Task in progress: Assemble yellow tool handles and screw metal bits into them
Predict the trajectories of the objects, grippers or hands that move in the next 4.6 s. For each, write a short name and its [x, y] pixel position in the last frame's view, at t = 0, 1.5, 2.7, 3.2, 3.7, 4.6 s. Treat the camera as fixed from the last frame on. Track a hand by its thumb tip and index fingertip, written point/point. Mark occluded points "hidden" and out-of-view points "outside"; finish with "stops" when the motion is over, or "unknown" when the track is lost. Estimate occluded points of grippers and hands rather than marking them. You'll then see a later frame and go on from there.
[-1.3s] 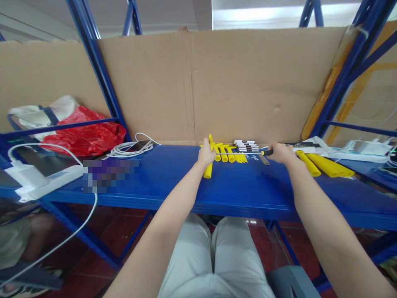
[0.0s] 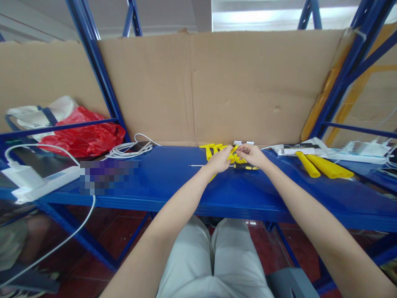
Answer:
yellow T-shaped scraper handle: [222, 163] [217, 161] hidden [224, 152] [218, 157] [219, 159]
left hand: [228, 159]/[234, 151] [226, 155]/[227, 146] unknown
right hand: [232, 152]/[237, 153] [260, 160]/[260, 162] [268, 149]/[266, 148] unknown

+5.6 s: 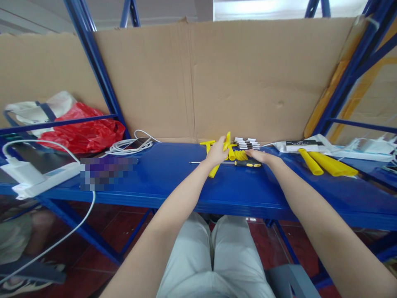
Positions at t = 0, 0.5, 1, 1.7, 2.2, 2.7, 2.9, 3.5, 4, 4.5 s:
small yellow clamp plate: hidden hidden hidden [240, 145] [248, 155] [248, 155] [248, 155] [248, 155] [251, 153] [247, 155]
metal scraper blade: hidden hidden hidden [238, 140] [243, 143] [266, 156] [267, 157] hidden hidden hidden
left hand: [228, 149]/[230, 139] [228, 151]/[230, 142] [232, 154]/[234, 145] [237, 151]/[236, 144] [234, 152]/[232, 148] stops

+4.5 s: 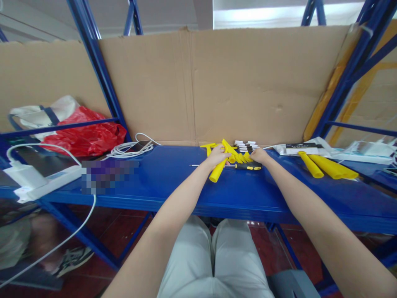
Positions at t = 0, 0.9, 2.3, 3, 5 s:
yellow T-shaped scraper handle: [220, 166] [219, 166] [222, 141] [206, 150] [206, 150]
left hand: [231, 155]/[230, 149] [231, 155]/[230, 149] [221, 151]/[224, 139] [208, 153]/[207, 152] [214, 154]/[218, 146]
right hand: [252, 157]/[249, 158] [248, 157]/[243, 159] [249, 140]/[250, 132] [245, 146]/[244, 144] unknown

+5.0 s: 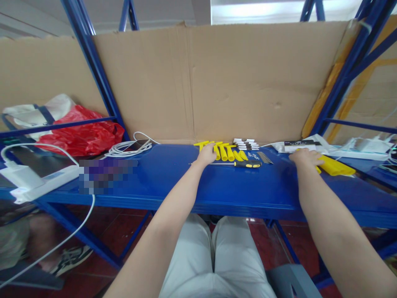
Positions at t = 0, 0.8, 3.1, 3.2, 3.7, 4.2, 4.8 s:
yellow T-shaped scraper handle: hidden [257, 141] [203, 146] stops
black and white packaging card: [299, 145] [249, 127] [243, 140] [250, 140] [271, 146] [278, 147] [278, 147]
left hand: [213, 152]/[217, 144] [220, 147]/[219, 140] [204, 138]/[198, 135] [205, 139]/[200, 136] [207, 142]/[202, 135] stops

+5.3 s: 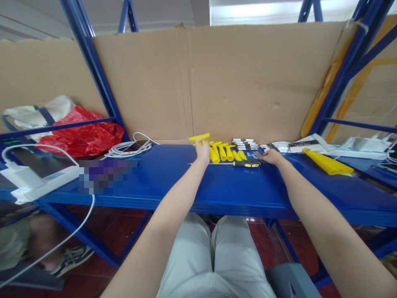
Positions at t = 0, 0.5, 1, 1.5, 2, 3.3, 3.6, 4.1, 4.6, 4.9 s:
yellow T-shaped scraper handle: [204, 147] [204, 146] [204, 146] [204, 146] [204, 146] [213, 154] [214, 155] [212, 159] [210, 159] [208, 159]
black and yellow screwdriver: [238, 164] [238, 164] [238, 164] [238, 164] [238, 164] [238, 164] [238, 164] [238, 164] [252, 143] [261, 136]
left hand: [209, 143]/[204, 137] [209, 142]/[204, 138] [208, 143]/[204, 137] [208, 143]/[204, 138] [208, 143]/[204, 138] [215, 146]/[212, 140] [219, 145]/[220, 144] [220, 149]/[220, 148] [216, 150]/[216, 147] [214, 150]/[214, 147]
right hand: [258, 158]/[261, 160] [258, 159]/[262, 159] [258, 154]/[261, 156] [255, 154]/[259, 159] [257, 156]/[260, 158] [256, 154]/[261, 155] [257, 151]/[261, 154] [244, 168]/[239, 165] [259, 143]/[254, 138] [268, 138]/[266, 133]

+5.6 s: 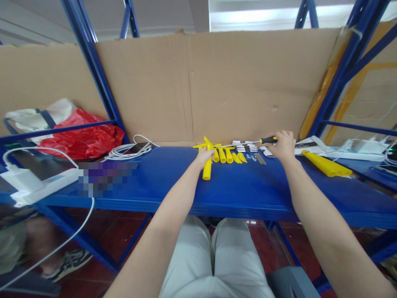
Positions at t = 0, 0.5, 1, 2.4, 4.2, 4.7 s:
right hand: [267, 141]/[267, 138] [265, 141]/[267, 139] [266, 141]/[266, 139] [266, 141]/[270, 136] [288, 132]/[282, 135] [284, 134]/[283, 134]

